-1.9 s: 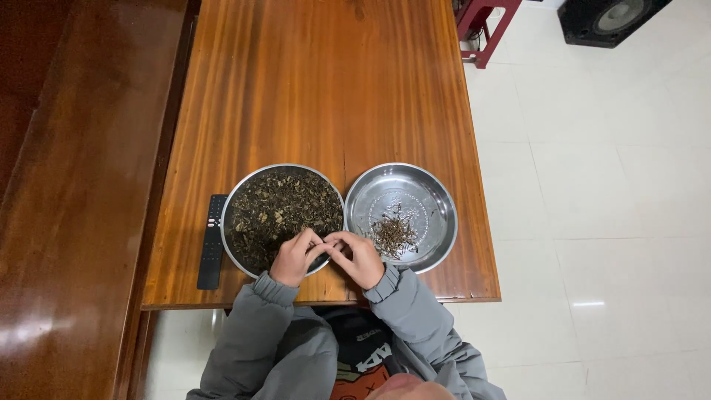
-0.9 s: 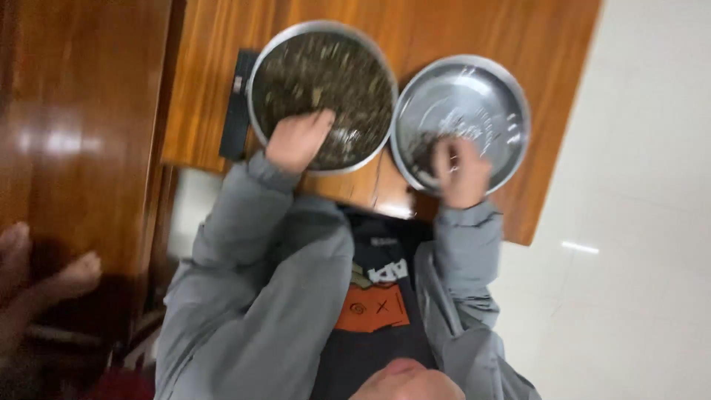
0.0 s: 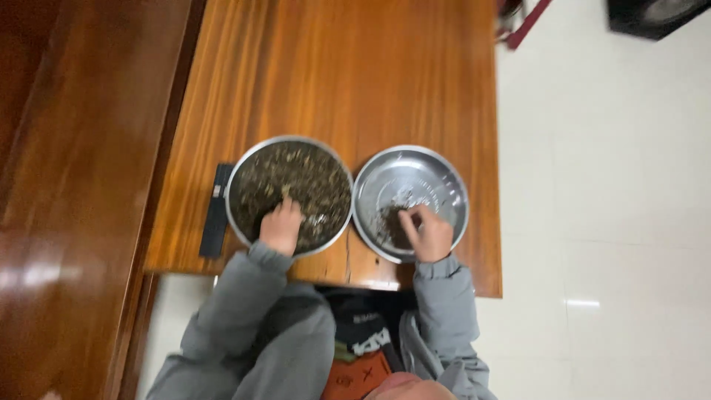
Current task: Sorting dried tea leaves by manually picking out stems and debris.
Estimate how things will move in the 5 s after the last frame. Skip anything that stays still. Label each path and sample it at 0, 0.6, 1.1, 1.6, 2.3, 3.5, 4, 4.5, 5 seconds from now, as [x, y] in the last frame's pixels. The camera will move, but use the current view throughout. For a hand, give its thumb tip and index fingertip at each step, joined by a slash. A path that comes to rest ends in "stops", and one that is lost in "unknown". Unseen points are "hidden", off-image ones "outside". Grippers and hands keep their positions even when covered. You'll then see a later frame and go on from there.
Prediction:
left hand: [303, 217]/[293, 210] [298, 211]/[296, 206] [305, 214]/[298, 210] [302, 213]/[298, 210] [308, 209]/[298, 210] [399, 214]/[401, 209] [384, 248]/[384, 226] [329, 194]/[329, 188] [329, 191]/[325, 184]
right hand: [402, 213]/[408, 216] [394, 214]/[399, 216] [389, 216]/[394, 216] [386, 217]/[391, 217] [372, 221]/[376, 219] [402, 219]/[404, 218] [405, 215]/[403, 212] [394, 216]/[395, 212] [394, 217]/[396, 212]

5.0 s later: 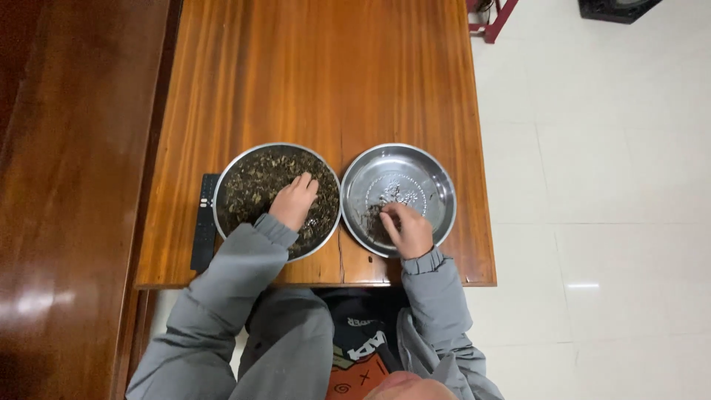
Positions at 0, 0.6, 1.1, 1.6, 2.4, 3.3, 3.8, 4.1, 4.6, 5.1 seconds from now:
dried tea stem: hidden hidden hidden hidden hidden hidden [342, 222] [354, 221] [356, 225] hidden
left hand: [317, 195]/[313, 188] [334, 220]/[331, 220] [354, 217]/[354, 212] [361, 219]/[356, 213] [298, 211]/[293, 204] [300, 212]/[293, 211] [337, 223]/[336, 226] [353, 223]/[347, 225] [354, 228]/[351, 228] [317, 230]/[317, 204]
right hand: [382, 215]/[384, 210] [350, 223]/[348, 211] [360, 218]/[358, 217] [366, 216]/[365, 215] [381, 213]/[388, 215] [379, 215]/[384, 215] [349, 229]/[350, 225] [354, 223]/[357, 225] [358, 224]/[357, 227] [395, 209]/[398, 210]

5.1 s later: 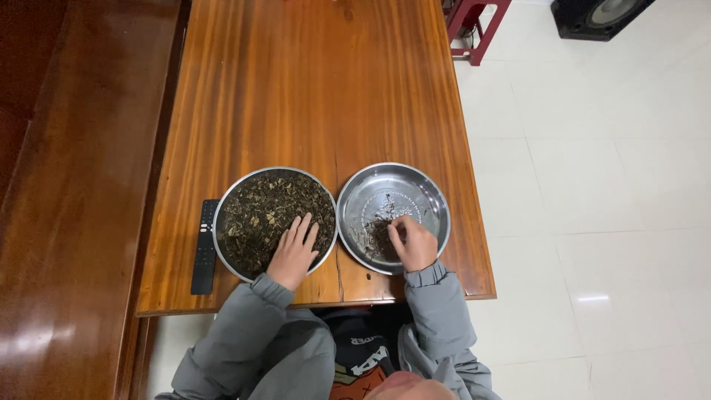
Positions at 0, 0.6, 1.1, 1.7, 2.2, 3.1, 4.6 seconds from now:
left hand: [316, 251]/[315, 225] [307, 243]/[310, 231] [301, 245]/[310, 234] [307, 245]/[303, 234] [304, 244]/[308, 230] [303, 237]/[303, 233] [275, 231]/[273, 229]
right hand: [391, 226]/[393, 227] [386, 229]/[390, 225] [380, 230]/[384, 228] [376, 232]/[380, 229] [376, 232]/[381, 230] [376, 233]/[381, 230] [371, 239]/[376, 236]

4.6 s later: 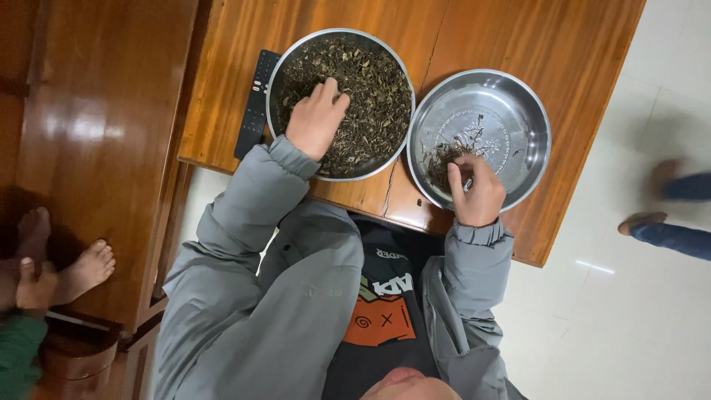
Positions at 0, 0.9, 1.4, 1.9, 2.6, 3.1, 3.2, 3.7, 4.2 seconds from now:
left hand: [340, 112]/[339, 108] [360, 119]/[357, 113] [404, 156]/[397, 163] [403, 162]/[399, 159] [406, 162]/[404, 161] [414, 169]/[415, 163] [413, 168]/[413, 165] [361, 125]/[351, 119] [345, 131]/[347, 119]
right hand: [451, 163]/[459, 161] [450, 158]/[456, 154] [420, 162]/[417, 160] [430, 157]/[431, 158] [410, 171]/[417, 172] [416, 168]/[419, 167] [417, 168]/[420, 168] [483, 155]/[488, 156] [465, 158]/[473, 154]

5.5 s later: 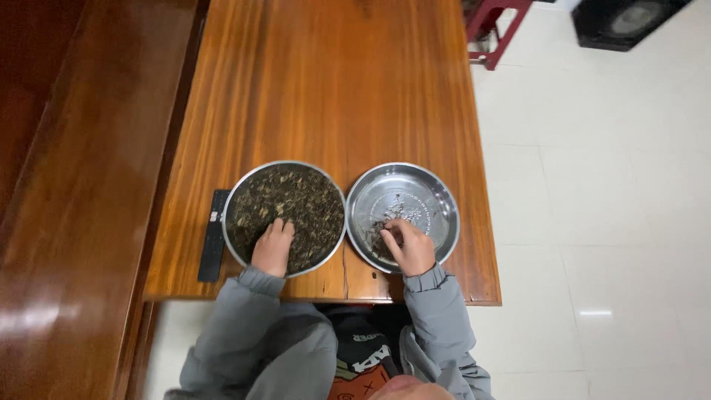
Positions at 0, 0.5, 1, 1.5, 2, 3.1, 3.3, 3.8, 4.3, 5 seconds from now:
left hand: [290, 237]/[288, 231] [289, 217]/[279, 218] [299, 198]/[298, 192] [294, 206]/[294, 194] [335, 233]/[337, 229] [327, 224]/[329, 210] [297, 214]/[300, 192] [301, 216]/[300, 203] stops
right hand: [383, 232]/[386, 228] [381, 233]/[386, 229] [380, 234]/[386, 229] [383, 234]/[388, 229] [365, 241]/[369, 235] [392, 229]/[393, 228] [408, 225]/[410, 222] [395, 228]/[398, 226] stops

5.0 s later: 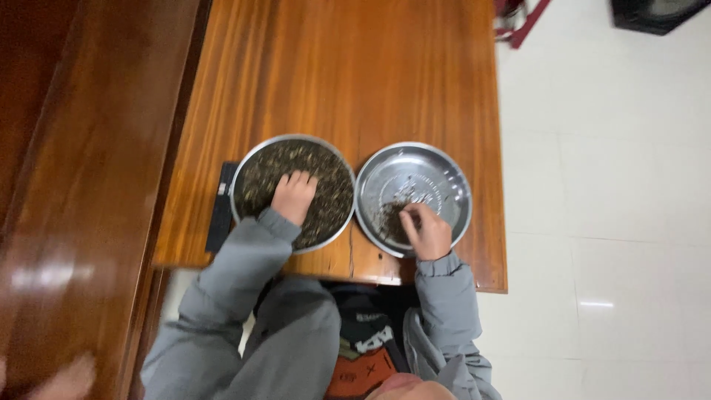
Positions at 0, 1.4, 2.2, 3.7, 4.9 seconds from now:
left hand: [306, 193]/[312, 181] [302, 174]/[314, 162] [355, 219]/[360, 217] [292, 206]/[298, 190] [303, 202]/[306, 191]
right hand: [403, 214]/[406, 210] [402, 215]/[406, 211] [368, 224]/[370, 220] [407, 210]/[410, 208] [401, 212]/[404, 207]

